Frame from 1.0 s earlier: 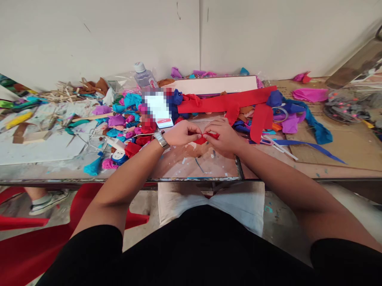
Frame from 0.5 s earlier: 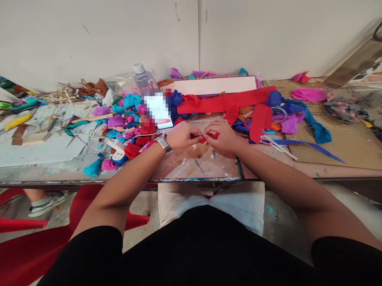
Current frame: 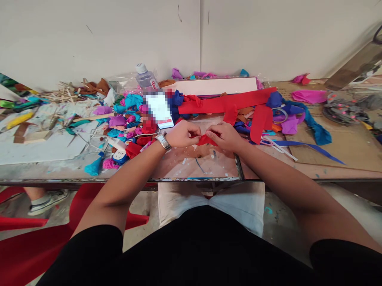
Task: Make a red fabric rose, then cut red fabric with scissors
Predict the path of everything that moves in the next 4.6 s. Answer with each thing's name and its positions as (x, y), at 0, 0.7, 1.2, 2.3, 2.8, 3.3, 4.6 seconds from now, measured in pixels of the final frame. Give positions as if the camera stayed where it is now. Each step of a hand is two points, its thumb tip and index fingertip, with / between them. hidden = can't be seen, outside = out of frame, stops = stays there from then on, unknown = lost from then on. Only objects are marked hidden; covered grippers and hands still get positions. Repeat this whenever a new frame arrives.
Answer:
left hand: (198, 139)/(197, 141) (203, 140)/(202, 142) (199, 139)/(201, 140) (198, 142)/(199, 144) (203, 141)/(202, 144) (200, 140)/(203, 141) (205, 135)/(204, 138)

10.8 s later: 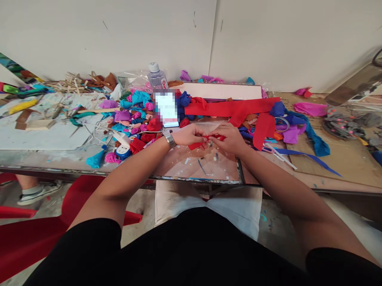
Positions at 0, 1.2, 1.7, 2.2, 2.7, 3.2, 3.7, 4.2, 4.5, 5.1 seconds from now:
left hand: (209, 143)/(209, 145) (209, 142)/(210, 145) (207, 141)/(207, 143) (208, 139)/(206, 144) (207, 139)/(201, 144) (206, 140)/(204, 142) (208, 143)/(209, 145) (210, 139)/(210, 143) (211, 139)/(209, 142) (209, 136)/(207, 139)

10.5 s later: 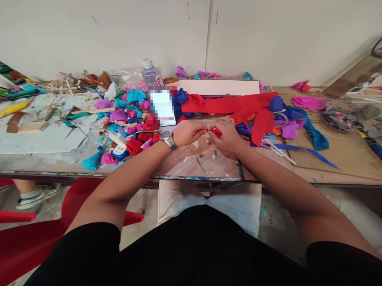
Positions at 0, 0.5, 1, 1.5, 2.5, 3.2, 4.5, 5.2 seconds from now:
left hand: (206, 132)/(206, 133) (205, 132)/(205, 134) (204, 126)/(202, 123) (207, 122)/(199, 124) (206, 133)/(205, 137) (208, 136)/(205, 140) (207, 130)/(207, 130) (206, 131)/(205, 132)
right hand: (209, 132)/(210, 132) (208, 132)/(210, 132) (211, 127)/(213, 129) (213, 124)/(215, 126) (208, 133)/(209, 134) stops

